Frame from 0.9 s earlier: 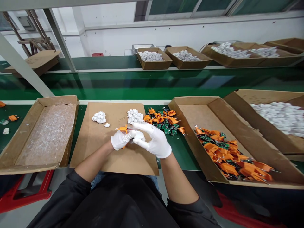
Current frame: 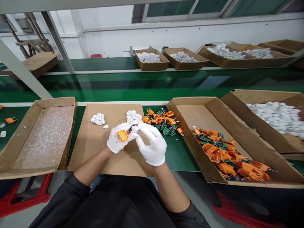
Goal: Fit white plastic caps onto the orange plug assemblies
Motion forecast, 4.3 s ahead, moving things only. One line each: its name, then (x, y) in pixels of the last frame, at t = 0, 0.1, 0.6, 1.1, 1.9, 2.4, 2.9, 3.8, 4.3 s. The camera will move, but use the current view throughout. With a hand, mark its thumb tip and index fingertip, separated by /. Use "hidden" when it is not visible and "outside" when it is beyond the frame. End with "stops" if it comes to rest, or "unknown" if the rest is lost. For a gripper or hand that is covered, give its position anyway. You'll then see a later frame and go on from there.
orange plug assembly with white cap: (124, 135) (124, 136) (124, 132) (123, 130) (124, 130) (121, 135) (123, 136) (121, 129) (120, 131)
right hand: (137, 133)/(137, 125) (137, 133)/(135, 126) (137, 136)/(135, 124) (131, 138)/(128, 131) (132, 138)/(129, 127) (138, 133)/(136, 127) (139, 133)/(133, 129) (133, 132)/(135, 124) (132, 134)/(133, 125)

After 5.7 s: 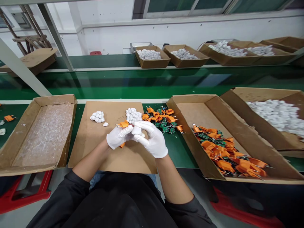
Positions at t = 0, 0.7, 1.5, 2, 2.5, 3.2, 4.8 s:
orange plug assembly with white cap: (125, 125) (123, 126) (121, 130) (129, 126) (116, 111) (100, 92) (100, 92)
left hand: (133, 127)/(136, 134) (132, 125)/(134, 137) (134, 132)/(137, 134) (136, 130)/(133, 135) (131, 117)/(130, 123) (125, 117)/(128, 122) unknown
right hand: (134, 133)/(134, 125) (130, 133)/(131, 124) (133, 135)/(126, 128) (131, 135)/(128, 122) unknown

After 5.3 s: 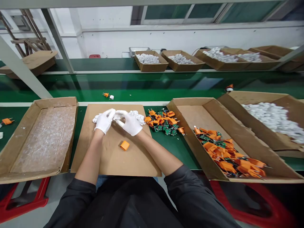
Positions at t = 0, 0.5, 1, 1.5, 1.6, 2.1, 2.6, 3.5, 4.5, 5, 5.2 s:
orange plug assembly with circuit board: hidden hidden hidden hidden hidden (167, 125) (131, 124) (129, 123) (132, 128) (132, 125) (133, 126)
white plastic cap: (116, 128) (124, 129) (128, 130) (127, 127) (127, 127) (130, 128) hidden hidden hidden hidden hidden
right hand: (117, 121)/(114, 115) (126, 126)/(123, 117) (135, 126)/(132, 126) (159, 129)/(154, 119) (159, 128)/(153, 118) (161, 127)/(162, 117) (135, 123)/(130, 117) (136, 119)/(130, 119) (133, 123)/(132, 119) (134, 124)/(131, 121) (136, 125)/(130, 121)

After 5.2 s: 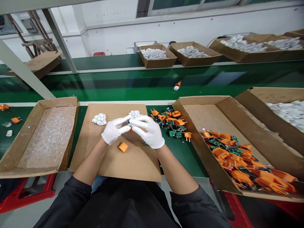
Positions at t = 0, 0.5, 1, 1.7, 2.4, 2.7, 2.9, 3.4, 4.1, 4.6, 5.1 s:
orange plug assembly with circuit board: (130, 127) (137, 124) (132, 128) (129, 139) (127, 141) (126, 141) (130, 140) (134, 140) (134, 138) (134, 138) (133, 127)
white plastic cap: hidden (131, 124) (133, 126) (136, 127) (135, 131) (135, 131) (134, 130) (134, 129) hidden hidden hidden
left hand: (131, 127)/(132, 116) (129, 123)/(131, 113) (129, 122)/(134, 115) (131, 127)/(134, 133) (132, 129)/(130, 136) (131, 128)/(132, 133) (133, 129)/(132, 129) (135, 134)/(133, 125) (134, 131)/(136, 125) (134, 131)/(136, 124) (131, 129)/(135, 118)
right hand: (134, 127)/(128, 122) (129, 126)/(131, 115) (131, 126)/(132, 122) (130, 131)/(131, 124) (130, 132)/(127, 128) (133, 131)/(128, 124) (135, 130)/(129, 124) (133, 131)/(132, 122) (133, 131)/(133, 125) (134, 130)/(134, 125) (134, 128)/(134, 117)

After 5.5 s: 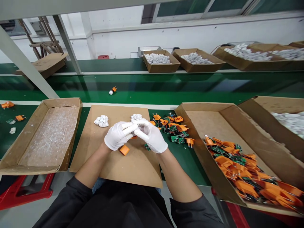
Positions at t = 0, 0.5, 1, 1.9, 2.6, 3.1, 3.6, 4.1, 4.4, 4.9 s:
orange plug assembly with circuit board: (134, 137) (137, 139) (130, 131) (127, 122) (127, 119) (127, 121) (126, 121) (124, 122) (124, 125) (118, 133)
white plastic cap: hidden hidden (137, 132) hidden (133, 131) (132, 131) (132, 132) (134, 133) (134, 135) (131, 128)
left hand: (133, 132)/(137, 129) (135, 134)/(137, 128) (131, 126)/(135, 136) (137, 131)/(128, 137) (132, 125)/(132, 137) (135, 129)/(133, 136) (137, 132)/(132, 136) (136, 132)/(131, 137) (137, 136)/(125, 137) (133, 131)/(133, 124)
right hand: (133, 130)/(133, 124) (136, 128)/(132, 126) (134, 134)/(132, 128) (130, 133)/(128, 133) (129, 133)/(129, 127) (130, 131)/(128, 126) (130, 132)/(126, 126) (131, 133)/(129, 123) (130, 135)/(127, 131) (133, 130)/(134, 125)

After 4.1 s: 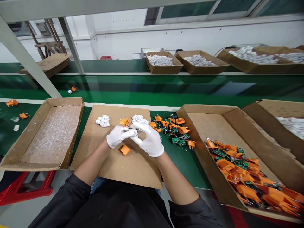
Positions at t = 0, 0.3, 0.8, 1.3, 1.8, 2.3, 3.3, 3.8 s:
orange plug assembly with circuit board: (125, 122) (125, 125) (119, 132) (121, 133) (125, 124) (124, 123) (126, 125) (126, 125)
left hand: (137, 132)/(132, 137) (138, 136)/(126, 137) (134, 131)/(134, 124) (134, 131)/(134, 123) (136, 130)/(132, 138) (136, 135)/(127, 136) (137, 129)/(133, 137) (137, 131)/(132, 138)
right hand: (132, 133)/(130, 123) (131, 135)/(128, 131) (134, 130)/(135, 125) (134, 131)/(132, 125) (130, 134)/(129, 128) (130, 133)/(126, 129) (129, 136)/(127, 125) (130, 136)/(127, 125)

